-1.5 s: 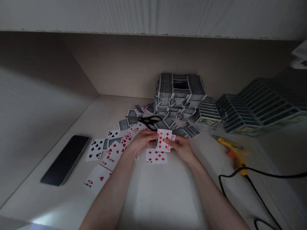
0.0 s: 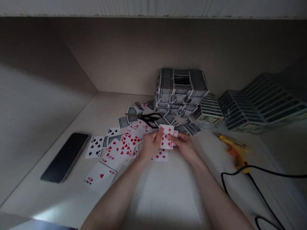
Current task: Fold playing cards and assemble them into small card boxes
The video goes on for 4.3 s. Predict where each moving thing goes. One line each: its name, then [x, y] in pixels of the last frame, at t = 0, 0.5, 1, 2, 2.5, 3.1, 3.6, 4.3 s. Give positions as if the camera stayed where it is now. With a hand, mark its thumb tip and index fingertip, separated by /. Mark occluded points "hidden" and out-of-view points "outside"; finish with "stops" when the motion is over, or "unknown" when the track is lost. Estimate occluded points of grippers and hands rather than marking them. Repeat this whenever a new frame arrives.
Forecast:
crossed pair of red diamond playing cards: [167, 137] [169, 133] [166, 136] [172, 132] [171, 133] [176, 135] [168, 129] [166, 128]
left hand: [162, 130]/[160, 143] [167, 136]/[162, 145] [164, 133]/[156, 141] [169, 139]/[170, 136] [167, 138]/[165, 139] [170, 143]/[175, 136] [162, 133]/[162, 139] [162, 134]/[161, 139]
right hand: [169, 137]/[166, 137] [171, 134]/[169, 136] [167, 136]/[168, 141] [174, 135]/[172, 132] [175, 132]/[173, 128] [177, 135]/[177, 131] [171, 133]/[169, 132] [170, 134]/[169, 133]

